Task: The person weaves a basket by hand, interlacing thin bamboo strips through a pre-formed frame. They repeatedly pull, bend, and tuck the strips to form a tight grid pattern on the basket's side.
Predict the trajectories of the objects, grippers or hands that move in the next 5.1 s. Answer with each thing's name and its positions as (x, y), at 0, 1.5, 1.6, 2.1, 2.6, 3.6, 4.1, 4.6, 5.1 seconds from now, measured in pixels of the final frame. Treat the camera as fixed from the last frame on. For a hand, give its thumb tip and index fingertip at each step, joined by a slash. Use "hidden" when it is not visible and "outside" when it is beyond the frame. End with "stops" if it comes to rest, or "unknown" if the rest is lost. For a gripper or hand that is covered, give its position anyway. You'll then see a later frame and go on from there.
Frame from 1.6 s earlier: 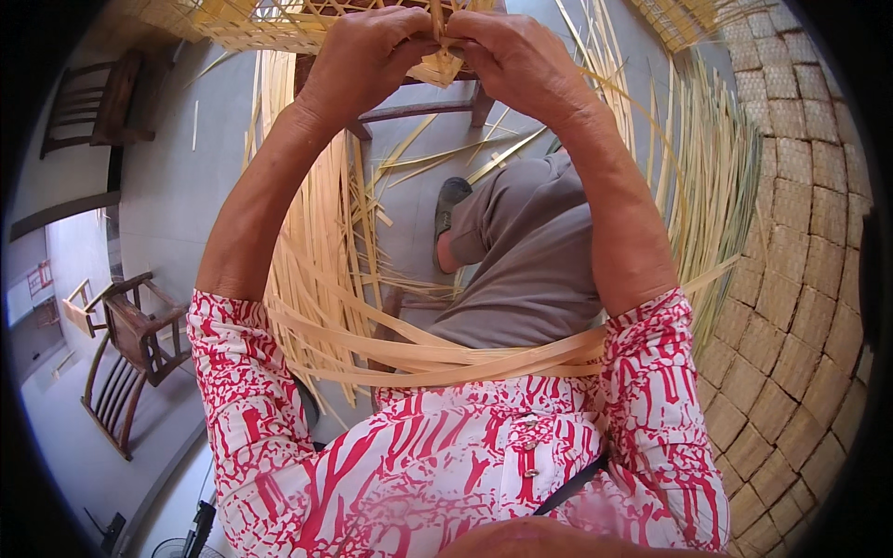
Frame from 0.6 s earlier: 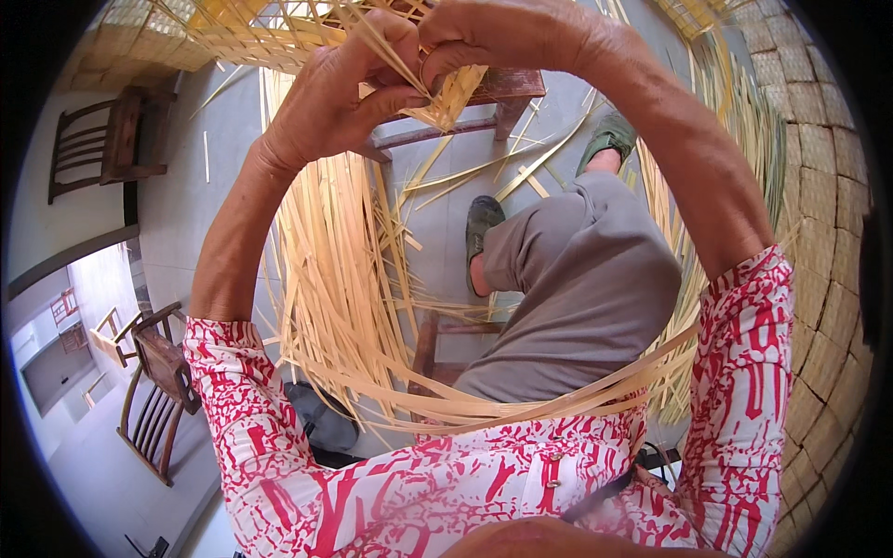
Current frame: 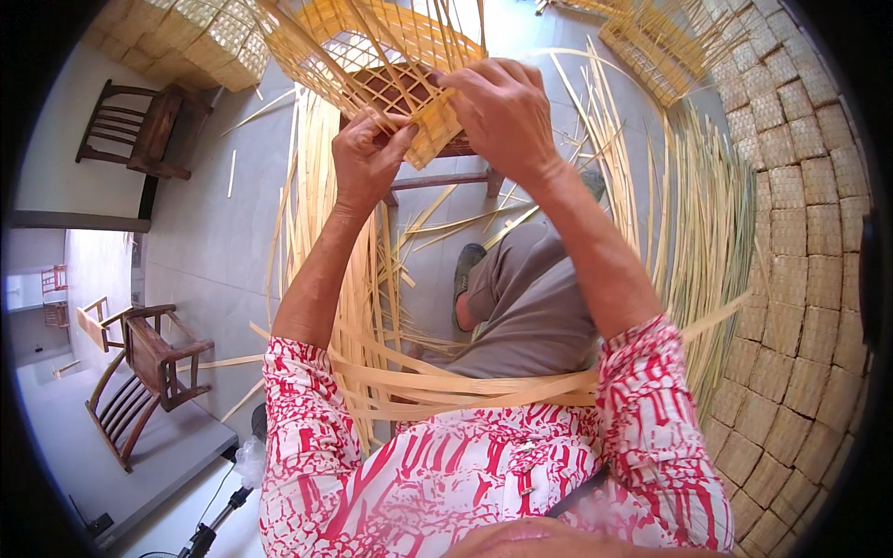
yellow woven bamboo basket: (374, 70) (378, 54) (381, 52) (382, 51) (372, 49) (379, 47) (388, 48) (390, 40) (418, 74)
long yellow bamboo strip: (586, 56) (583, 181) (586, 178) (594, 180) (597, 187) (609, 158) (601, 140) (597, 81) (601, 72)
left hand: (412, 128)/(411, 125) (418, 124)/(411, 121) (417, 123)/(409, 120) (417, 125)/(412, 121) (417, 124)/(411, 119) (417, 121)/(412, 117) (410, 117)/(406, 116) (410, 98)/(404, 95) (379, 120)/(383, 120)
right hand: (455, 87)/(454, 82) (487, 45)/(465, 33) (489, 46)/(468, 36) (475, 46)/(454, 30) (480, 48)/(472, 34) (532, 17)/(517, 5) outside/(523, 4) (593, 47)/(573, 43) (521, 90)/(546, 32)

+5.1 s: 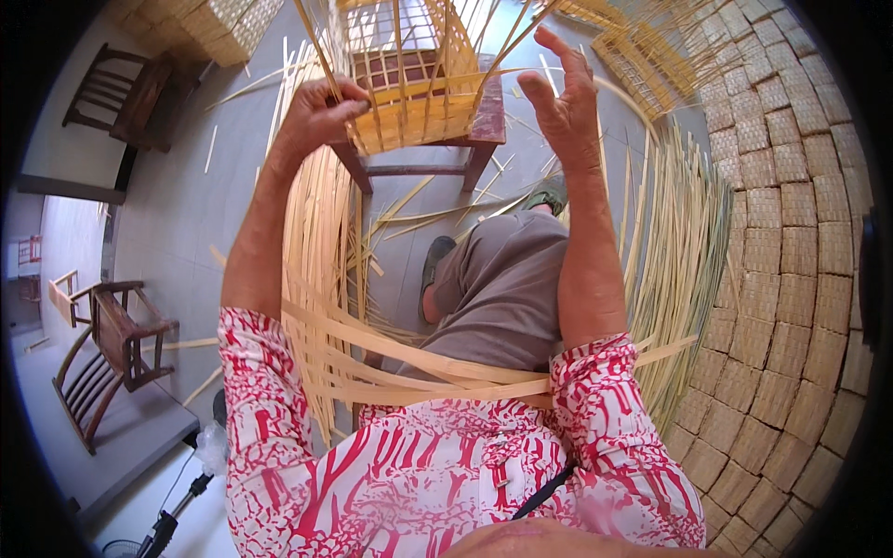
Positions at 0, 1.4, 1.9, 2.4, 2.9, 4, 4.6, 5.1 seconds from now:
yellow woven bamboo basket: (407, 63) (408, 96) (395, 91) (408, 77) (399, 90) (391, 82) (386, 59) (392, 70)
long yellow bamboo strip: (586, 77) (541, 149) (543, 152) (551, 152) (547, 150) (552, 151) (553, 150) (548, 155)
left hand: (363, 104)/(367, 105) (369, 108)/(367, 105) (347, 99)/(345, 81) (348, 109)/(349, 77) (345, 110)/(345, 101) (329, 93)/(329, 92) (312, 107)/(293, 87) (335, 105)/(320, 90)
right hand: (510, 83)/(539, 33) (444, 121)/(441, 117) (446, 118)/(442, 114) (454, 113)/(450, 112) (447, 114)/(443, 112) (450, 113)/(452, 112) stops

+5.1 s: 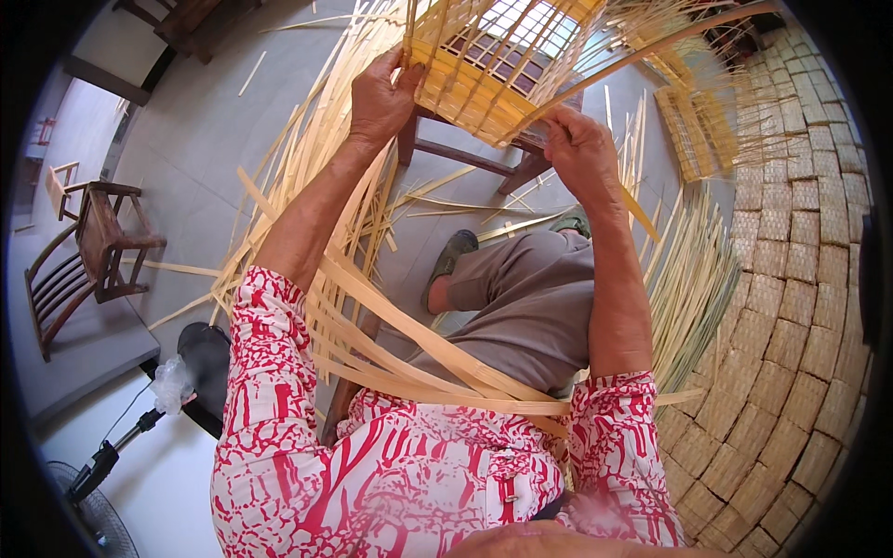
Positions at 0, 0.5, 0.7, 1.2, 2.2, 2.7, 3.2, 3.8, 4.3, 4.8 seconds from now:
yellow woven bamboo basket: (500, 53) (486, 62) (489, 58) (483, 65) (495, 109) (484, 77) (529, 33) (546, 12) (540, 13) (539, 20)
long yellow bamboo strip: (621, 193) (625, 194) (619, 183) (612, 180) hidden hidden (602, 73) (621, 128) (599, 250) (607, 93)
left hand: (427, 64)/(413, 44) (520, 114)/(539, 96) (508, 110)/(516, 100) (499, 108)/(498, 100) (474, 133)/(490, 129) (473, 113)/(483, 98) (464, 79)/(462, 74) (490, 75)/(483, 69) (491, 73)/(486, 65) (487, 65)/(483, 58)
right hand: (547, 121)/(540, 119) (536, 117)/(531, 112) (525, 124)/(520, 116) (518, 123)/(511, 115) (502, 140)/(528, 121) (506, 106)/(519, 103) (538, 101)/(531, 94) (579, 44)/(554, 34) (590, 45)/(569, 44) (623, 101)/(607, 93)

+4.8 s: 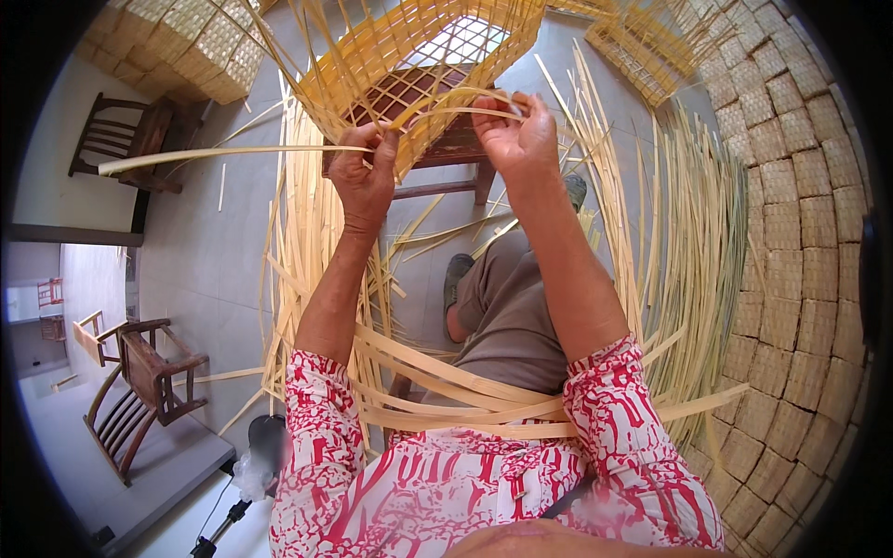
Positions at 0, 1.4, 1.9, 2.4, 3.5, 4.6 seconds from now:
yellow woven bamboo basket: (419, 70) (392, 124) (396, 120) (419, 92) (392, 96) (392, 98)
long yellow bamboo strip: (509, 100) (495, 100) (515, 95) (474, 96) (599, 231) (541, 87)
left hand: (395, 134)/(390, 129) (321, 186)/(328, 168) (323, 180)/(324, 158) (320, 181)/(313, 179) (420, 136)/(414, 126) (406, 112)/(408, 103)
right hand: (531, 96)/(513, 96) (482, 88)/(478, 96) (482, 87)/(476, 96) (462, 81)/(469, 92) (430, 117)/(420, 73) (448, 108)/(443, 101)

